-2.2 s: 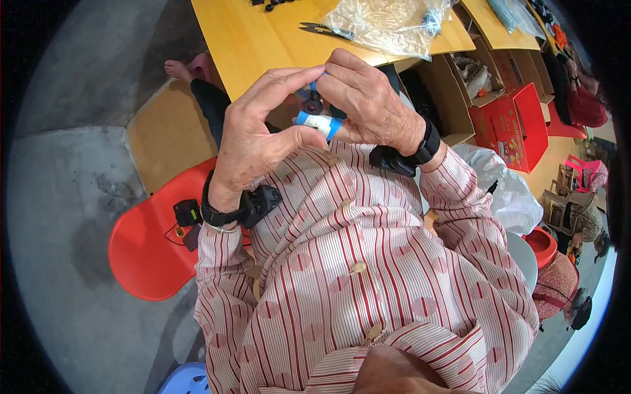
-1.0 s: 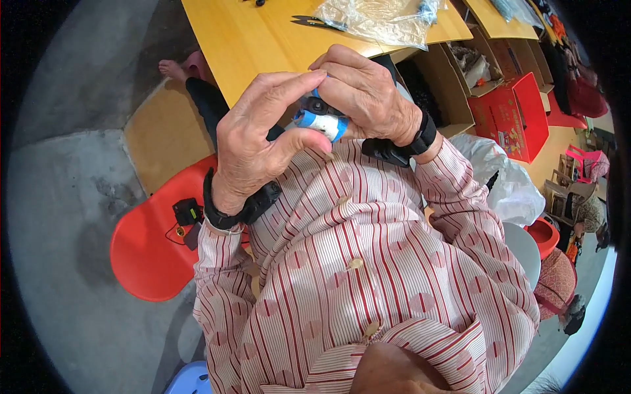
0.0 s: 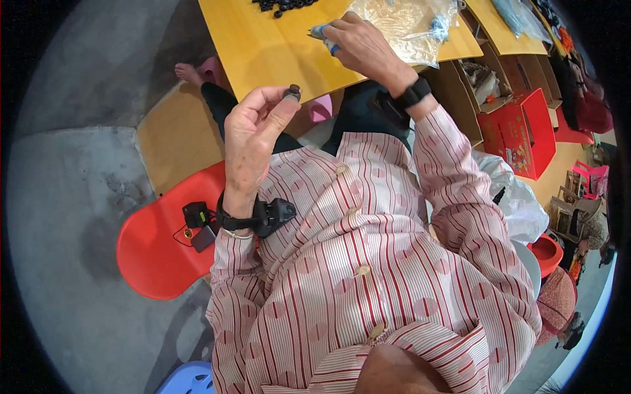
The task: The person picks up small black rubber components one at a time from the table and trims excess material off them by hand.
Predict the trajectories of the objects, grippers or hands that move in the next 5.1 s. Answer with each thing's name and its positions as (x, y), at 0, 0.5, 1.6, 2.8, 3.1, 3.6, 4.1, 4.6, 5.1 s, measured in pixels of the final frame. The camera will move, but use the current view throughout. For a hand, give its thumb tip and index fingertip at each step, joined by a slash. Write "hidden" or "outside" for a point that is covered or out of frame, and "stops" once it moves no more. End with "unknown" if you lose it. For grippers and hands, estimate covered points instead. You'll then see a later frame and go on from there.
black thread snips: (321, 37) hidden (316, 88) (311, 92) (310, 91) (307, 89) (309, 50) (295, 43) (295, 43)
black rubber assembly: (293, 94) (284, 102) (268, 94) (275, 89) (277, 90) (276, 87) (275, 94) (279, 98) (308, 97)
left hand: (292, 103)/(293, 93) (283, 113)/(283, 102) (274, 104)/(266, 95) (275, 100)/(266, 90) (277, 99)/(271, 90) (276, 97)/(274, 87) (270, 100)/(278, 95) (272, 105)/(285, 102) (298, 103)/(307, 100)
right hand: (331, 46)/(320, 36) (321, 46)/(314, 40) (326, 85)/(310, 69) (319, 83)/(302, 74) (321, 86)/(303, 71) (318, 86)/(300, 76) (310, 50)/(308, 38) (307, 62)/(299, 38) (319, 116)/(317, 82)

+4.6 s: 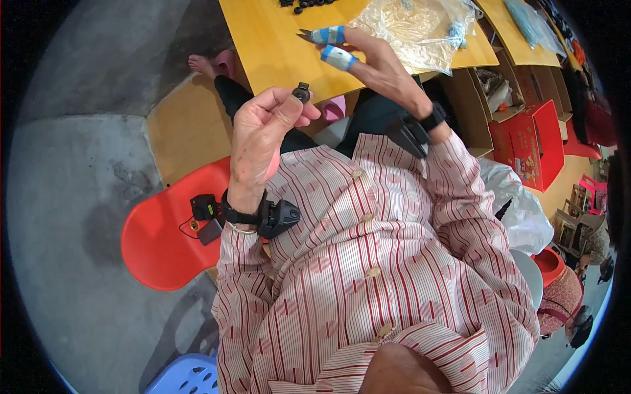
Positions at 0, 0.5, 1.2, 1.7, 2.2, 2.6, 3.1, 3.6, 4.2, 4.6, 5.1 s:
black rubber assembly: (302, 94) (331, 95) (338, 100) (358, 92) hidden hidden hidden hidden hidden hidden hidden
black rubber ring: hidden hidden hidden hidden hidden (281, 9) (275, 23) (299, 53) (304, 42) (311, 44) (309, 30)
left hand: (295, 100)/(306, 98) (320, 100)/(328, 98) (318, 97)/(331, 97) (313, 92)/(318, 94) (280, 50)/(282, 55) (285, 16)/(276, 9) (281, 26)/(273, 24) (299, 56)/(300, 53) (291, 45)/(312, 41) (308, 50)/(315, 41) (313, 35)/(312, 26)
right hand: (330, 60)/(323, 36) (340, 115)/(341, 80) (342, 114)/(341, 81) (365, 101)/(367, 77) (475, 112)/(483, 105) (472, 119)/(474, 113) (437, 34)/(437, 24) (413, 2)/outside (406, 1)/outside (410, 7)/outside (343, 30)/(337, 8)

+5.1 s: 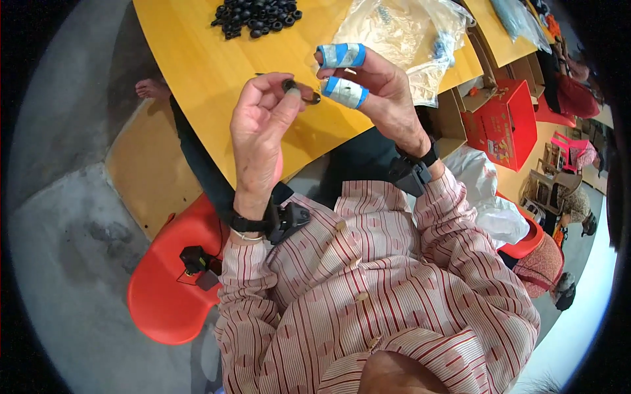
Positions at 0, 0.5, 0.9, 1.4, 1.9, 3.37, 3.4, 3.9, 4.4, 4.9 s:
black rubber ring: (290, 87) (278, 86) (287, 93) (296, 105) (295, 109) (277, 128) (276, 129) (280, 127) (282, 124) (249, 122)
tiny light blue insert: hidden hidden (300, 100) (302, 102) hidden (278, 126) (277, 126) (282, 127) (284, 123) (252, 120)
left hand: (295, 95)/(290, 76) (286, 95)/(274, 77) (291, 100)/(281, 83) (301, 112)/(292, 92) (298, 117)/(292, 98) (282, 138)/(279, 122) (281, 138)/(277, 122) (286, 136)/(279, 123) (288, 134)/(282, 118) (262, 126)/(251, 116)
right hand: (331, 88)/(321, 55) (310, 98)/(301, 68) (311, 105)/(300, 75) (320, 100)/(309, 69) (327, 112)/(306, 91) (343, 74)/(322, 55) (341, 64)/(322, 46) (260, 40)/(239, 28) (252, 46)/(227, 41) (284, 110)/(276, 91)

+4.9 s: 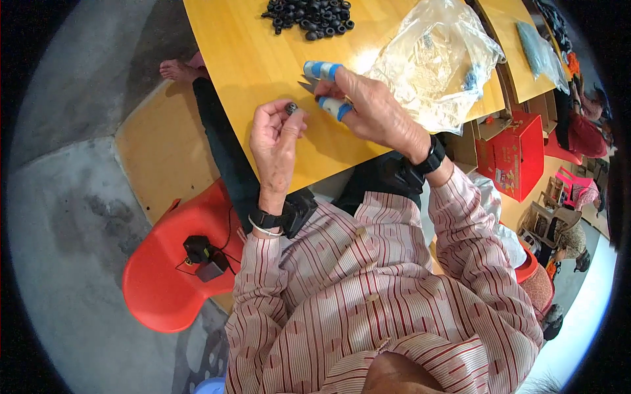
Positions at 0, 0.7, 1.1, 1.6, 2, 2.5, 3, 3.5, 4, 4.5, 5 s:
black rubber ring: (291, 108) (302, 104) (313, 105) (338, 113) (351, 131) (360, 135) (365, 140) (362, 142) (356, 148) (351, 147) (363, 154)
small black rubber cap: hidden (321, 117) (332, 118) (355, 127) (373, 126) (375, 135) (369, 136) (364, 138) (359, 143) (353, 139) (368, 144)
tiny light blue insert: (293, 107) (302, 102) (313, 103) (339, 112) (354, 130) hidden hidden hidden hidden hidden hidden
left hand: (302, 114)/(292, 104) (308, 111)/(301, 99) (319, 111)/(311, 97) (339, 121)/(340, 104) (347, 132)/(357, 124) (355, 134)/(364, 131) (356, 133)/(363, 136) (356, 134)/(359, 134) (353, 144)/(355, 136) (346, 143)/(351, 136) (356, 145)/(364, 144)
right hand: (328, 103)/(325, 84) (334, 130)/(330, 93) (339, 132)/(343, 95) (366, 131)/(368, 97) (386, 129)/(388, 91) (387, 135)/(382, 96) (387, 140)/(381, 105) (381, 133)/(373, 109) (374, 132)/(364, 114) (365, 136)/(359, 111) (377, 143)/(371, 116)

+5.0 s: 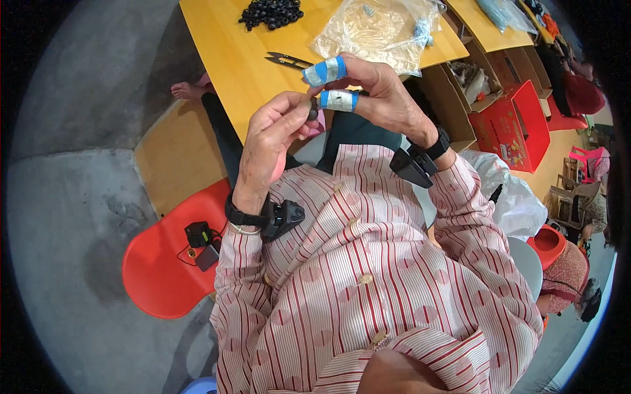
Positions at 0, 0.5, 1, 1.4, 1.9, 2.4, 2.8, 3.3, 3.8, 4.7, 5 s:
black rubber ring: (313, 113) (314, 109) (307, 109) (307, 114) (298, 113) (299, 101) (305, 102) (308, 106) (310, 106) (315, 111) (317, 116)
small black rubber cap: (314, 103) (315, 103) hidden hidden hidden (298, 94) hidden hidden hidden (315, 105) (317, 110)
left hand: (301, 104)/(314, 106) (311, 110)/(315, 105) (305, 117)/(307, 105) (306, 124)/(308, 108) (296, 120)/(301, 111) (292, 105)/(299, 97) (302, 100)/(310, 96) (303, 104)/(311, 100) (308, 99)/(315, 101) (327, 141)/(318, 83) (326, 139)/(319, 91)
right hand: (324, 101)/(310, 77) (323, 100)/(313, 81) (339, 101)/(321, 93) (338, 108)/(312, 103) (324, 110)/(305, 100) (322, 112)/(311, 83) (324, 116)/(315, 88) (318, 116)/(315, 93) (327, 117)/(322, 97) (326, 124)/(323, 105) (319, 134)/(321, 109)

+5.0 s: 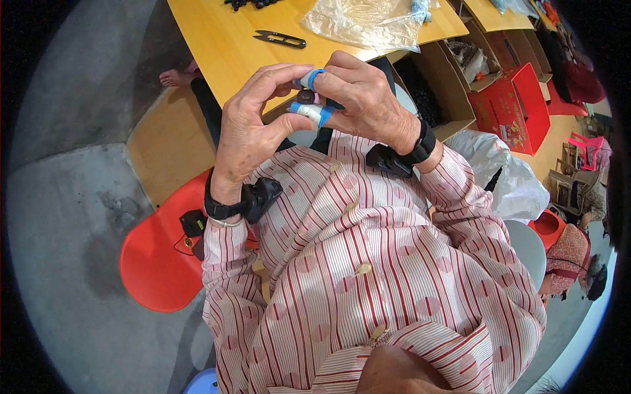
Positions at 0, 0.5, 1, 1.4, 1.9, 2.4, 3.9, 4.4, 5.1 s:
black rubber ring: (306, 97) (310, 97) (409, 58) hidden hidden hidden hidden hidden hidden
black rubber ring: hidden hidden hidden hidden (251, 14) (247, 17) hidden hidden (278, 60)
left hand: (316, 122)/(307, 69) (316, 121)/(311, 76) (277, 99)/(272, 71) (242, 63)/(242, 57) (250, 19)/(248, 12) (246, 28)/(241, 24) (269, 68)/(270, 65) (277, 70)/(278, 67) (279, 65)/(278, 53)
right hand: (310, 116)/(310, 90) (314, 115)/(317, 93) (407, 69)/(415, 59) (448, 88)/(455, 84) (442, 90)/(446, 83) (442, 84)/(444, 74) (368, 1)/outside (379, 9)/(377, 2) (378, 23)/(368, 10)

